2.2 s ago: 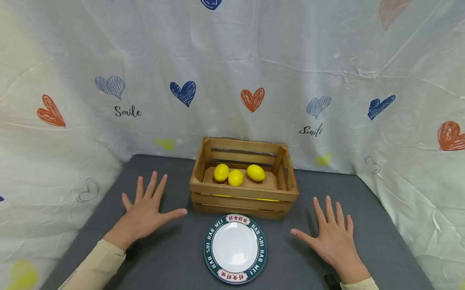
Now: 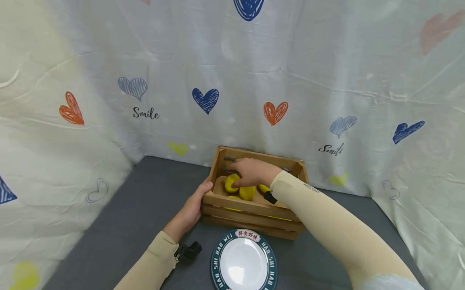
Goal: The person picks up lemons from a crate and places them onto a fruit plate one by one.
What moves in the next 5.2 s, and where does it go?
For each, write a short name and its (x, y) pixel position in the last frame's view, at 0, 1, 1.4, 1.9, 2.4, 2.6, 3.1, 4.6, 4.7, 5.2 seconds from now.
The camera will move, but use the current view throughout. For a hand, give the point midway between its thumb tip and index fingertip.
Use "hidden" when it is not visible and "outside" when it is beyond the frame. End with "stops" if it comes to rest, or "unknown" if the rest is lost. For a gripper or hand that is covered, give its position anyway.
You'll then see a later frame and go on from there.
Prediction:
yellow lemon: (232, 183) (229, 185) (228, 186) (230, 182) (250, 178) (258, 182) (264, 210) (248, 244) stops
right hand: (227, 178) (224, 186) (224, 188) (225, 185) (242, 182) (250, 188) (258, 217) (242, 251) stops

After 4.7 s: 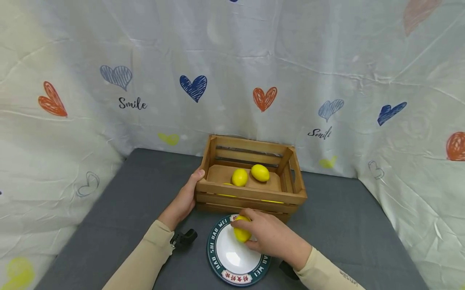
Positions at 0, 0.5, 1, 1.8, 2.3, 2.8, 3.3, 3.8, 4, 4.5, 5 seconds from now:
yellow lemon: (260, 172) (260, 172) (260, 172) (260, 172) (256, 173) (253, 173) (253, 176) (255, 178) (256, 178) (260, 168) (271, 169)
right hand: (236, 237) (236, 238) (236, 205) (248, 169) (253, 174) (251, 176) (250, 178) (250, 180) (251, 179) (255, 172) (264, 171)

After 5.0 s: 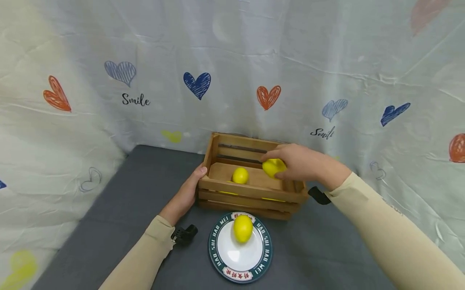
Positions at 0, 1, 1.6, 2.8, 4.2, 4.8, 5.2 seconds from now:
yellow lemon: (274, 168) (268, 229) (264, 232) (255, 236) stops
right hand: (266, 170) (261, 232) (257, 236) (253, 223) (238, 171) (235, 184) (236, 183)

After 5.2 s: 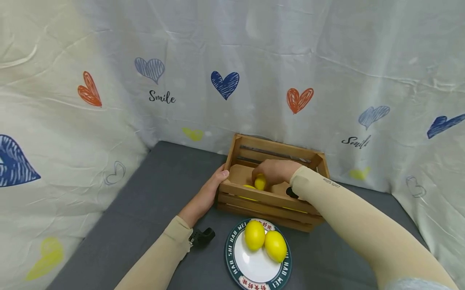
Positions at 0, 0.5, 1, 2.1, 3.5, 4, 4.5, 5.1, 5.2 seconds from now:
yellow lemon: (260, 182) (270, 174) (287, 180) (244, 251) stops
right hand: (257, 187) (265, 179) (280, 186) (240, 259) (237, 255) (252, 181) (249, 168) (240, 187) (241, 187)

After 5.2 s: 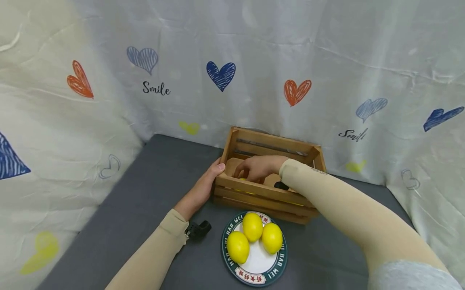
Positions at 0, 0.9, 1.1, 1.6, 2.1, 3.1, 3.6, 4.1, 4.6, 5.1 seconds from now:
yellow lemon: hidden (253, 175) (265, 169) (291, 180) (274, 234) (258, 274) (258, 270) (257, 261) stops
right hand: (238, 182) (248, 178) (259, 171) (283, 184) (266, 240) (252, 279) (252, 279) (265, 231) (277, 171) (279, 187)

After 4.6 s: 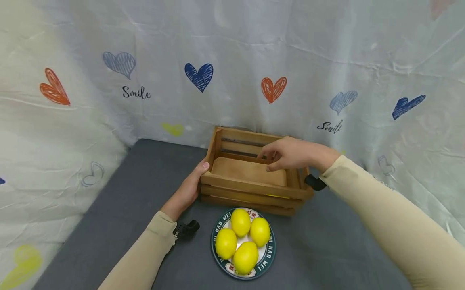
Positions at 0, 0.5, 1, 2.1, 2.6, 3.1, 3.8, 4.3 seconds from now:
yellow lemon: (277, 197) (277, 197) hidden hidden (271, 175) (277, 170) (278, 222) (269, 247)
right hand: (260, 167) (264, 183) (264, 183) (264, 184) (262, 178) (268, 174) (268, 227) (261, 251)

